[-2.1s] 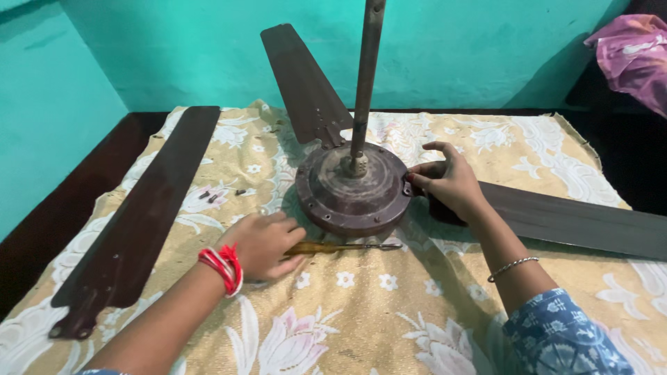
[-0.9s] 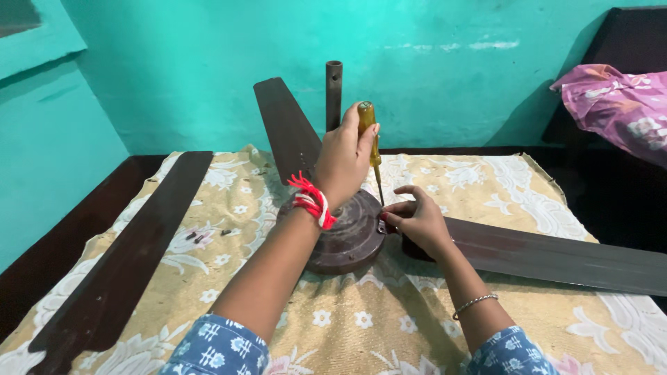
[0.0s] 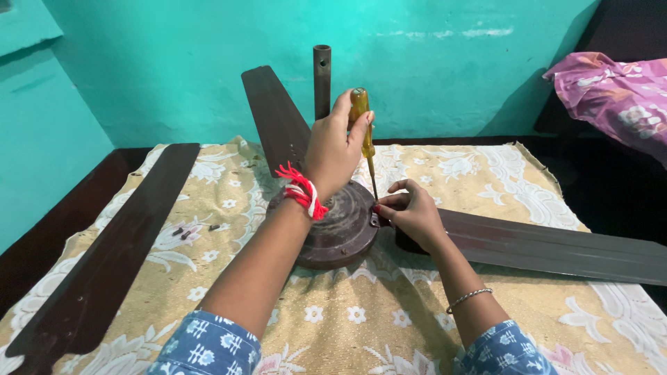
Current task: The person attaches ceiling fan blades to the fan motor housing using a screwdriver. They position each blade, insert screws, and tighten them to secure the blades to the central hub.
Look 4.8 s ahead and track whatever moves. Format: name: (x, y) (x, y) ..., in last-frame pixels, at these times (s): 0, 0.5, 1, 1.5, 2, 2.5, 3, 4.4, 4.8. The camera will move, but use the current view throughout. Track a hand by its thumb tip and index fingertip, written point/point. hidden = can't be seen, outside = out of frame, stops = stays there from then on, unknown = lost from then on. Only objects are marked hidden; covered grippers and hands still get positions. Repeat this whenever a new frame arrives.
yellow-handled screwdriver: (368, 146) (368, 145) (384, 149) (388, 106) (402, 103) (402, 105) (390, 105) (402, 104) (396, 104)
left hand: (370, 113)/(358, 91) (371, 114)/(353, 81) (403, 110)/(400, 81) (395, 109)/(403, 77) (409, 111)/(413, 73) (413, 114)/(412, 81) (406, 102)/(407, 71) (417, 100)/(417, 93) (411, 96)/(409, 90)
right hand: (378, 207)/(389, 194) (379, 208)/(389, 195) (379, 207)/(375, 201) stops

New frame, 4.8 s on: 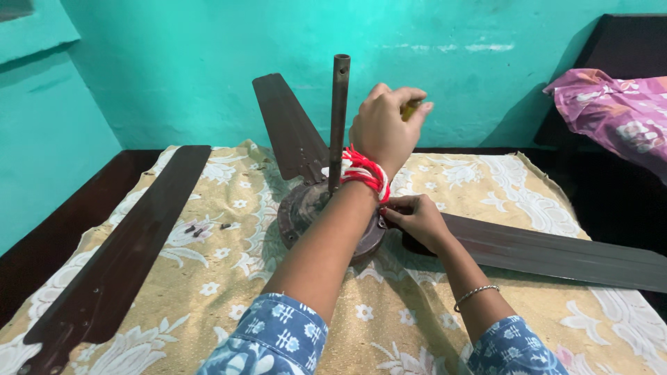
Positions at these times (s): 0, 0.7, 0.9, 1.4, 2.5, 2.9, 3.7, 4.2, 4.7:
left hand: (424, 104)/(422, 98) (416, 113)/(421, 90) (426, 121)/(429, 97) (416, 117)/(415, 89) (419, 117)/(411, 98) (425, 121)/(417, 98) (416, 118)/(411, 90) (423, 118)/(426, 84) (424, 117)/(431, 86)
right hand: (384, 211)/(380, 207) (385, 211)/(382, 207) (385, 211)/(382, 208) (384, 209)/(379, 205) (385, 212)/(383, 211) (385, 212)/(385, 205) (399, 217)/(387, 209) (387, 222)/(383, 212) (382, 223)/(385, 212)

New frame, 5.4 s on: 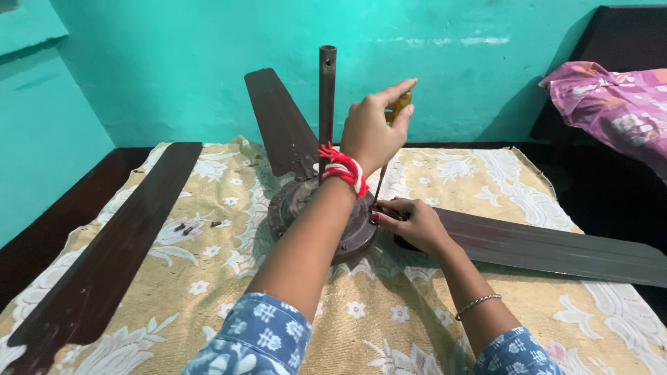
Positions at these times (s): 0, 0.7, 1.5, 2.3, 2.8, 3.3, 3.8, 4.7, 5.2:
yellow-handled screwdriver: (398, 110) (396, 109) (387, 144) (389, 149) (385, 145) (387, 143) (414, 118) (387, 115) (390, 117)
dark brown fan blade: (529, 246) (529, 246) (529, 246) (529, 245) (529, 244) (529, 244) (530, 244) (545, 230) (544, 227)
left hand: (416, 104)/(418, 78) (414, 102)/(413, 75) (410, 100)/(410, 78) (408, 101)/(416, 82) (401, 101)/(404, 78) (406, 107)/(409, 83) (429, 121)/(433, 96) (402, 114)/(402, 87) (402, 116)/(406, 87)
right hand: (375, 218)/(378, 204) (377, 219)/(381, 207) (376, 220)/(380, 207) (378, 220)/(381, 206) (378, 218)/(380, 205) (377, 218)/(380, 205) (380, 246)/(393, 195) (435, 262)/(415, 209) (445, 262)/(413, 210)

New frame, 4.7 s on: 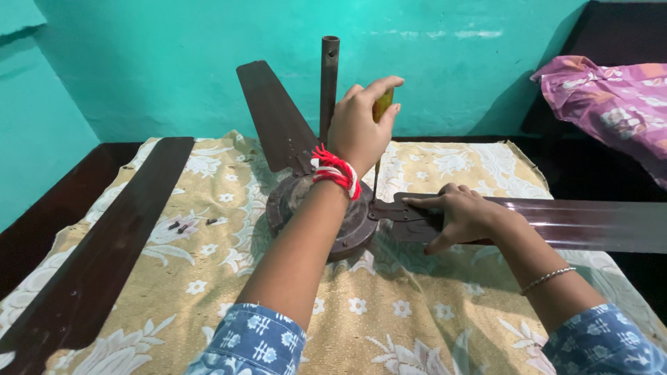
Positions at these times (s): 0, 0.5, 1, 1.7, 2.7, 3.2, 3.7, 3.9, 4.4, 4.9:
yellow-handled screwdriver: (382, 108) (385, 110) (395, 107) (387, 106) (391, 103) (391, 101) (394, 101) (395, 104) (405, 100) (388, 145)
left hand: (397, 107)/(398, 79) (398, 110)/(402, 79) (411, 113)/(406, 82) (402, 100)/(406, 71) (406, 105)/(407, 84) (401, 97)/(404, 76) (406, 98)/(409, 76) (409, 98)/(413, 78) (419, 100)/(420, 80) (413, 101)/(418, 86)

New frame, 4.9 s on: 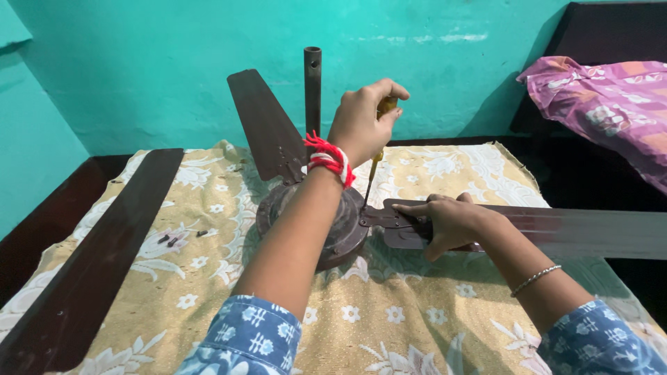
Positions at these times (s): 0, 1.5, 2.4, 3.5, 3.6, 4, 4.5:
yellow-handled screwdriver: (377, 151) (391, 113) (384, 146) (409, 168) (416, 160) (414, 165) (408, 173)
dark brown fan blade: (534, 229) (521, 243) (515, 222) stops
left hand: (400, 108)/(404, 94) (407, 93)/(399, 135) (323, 170)/(308, 154) (328, 198)/(309, 173) stops
right hand: (435, 265)/(400, 212) (382, 237)/(366, 218) (379, 137)/(380, 103) (418, 170)/(414, 164) (434, 165)/(428, 156) (425, 170)/(424, 155) (418, 175)/(421, 163)

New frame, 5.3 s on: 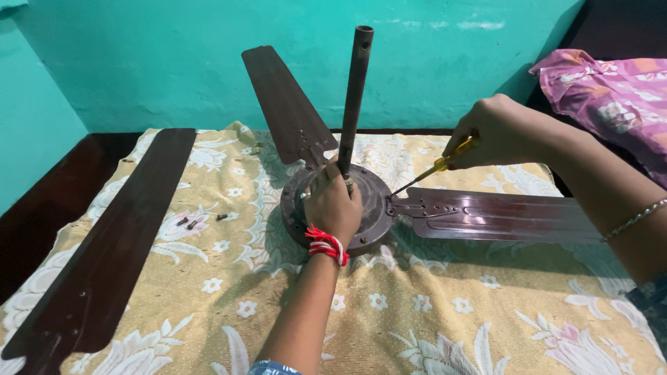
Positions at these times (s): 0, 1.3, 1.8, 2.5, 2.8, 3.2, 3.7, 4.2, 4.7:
yellow-handled screwdriver: (441, 164) (421, 161) (408, 153) (465, 193) (444, 273) (422, 289) stops
dark brown fan blade: (542, 218) (542, 218) (542, 218) (542, 218) (542, 218) (542, 218) (542, 218) (524, 195) (524, 194)
left hand: (352, 182)/(336, 160) (358, 184)/(334, 156) (350, 177)/(334, 160) (360, 188)/(333, 153) (360, 194)/(323, 151) (378, 206)/(342, 162) (398, 234)/(386, 198) (397, 226)/(391, 202) (399, 224)/(391, 203)
right hand: (449, 166)/(451, 153) (431, 162)/(429, 151) (412, 153)/(409, 154) (471, 198)/(463, 195) (452, 285)/(442, 271) (455, 227)/(439, 240) (426, 251)/(433, 219) (435, 242)/(395, 193) (439, 243)/(396, 194)

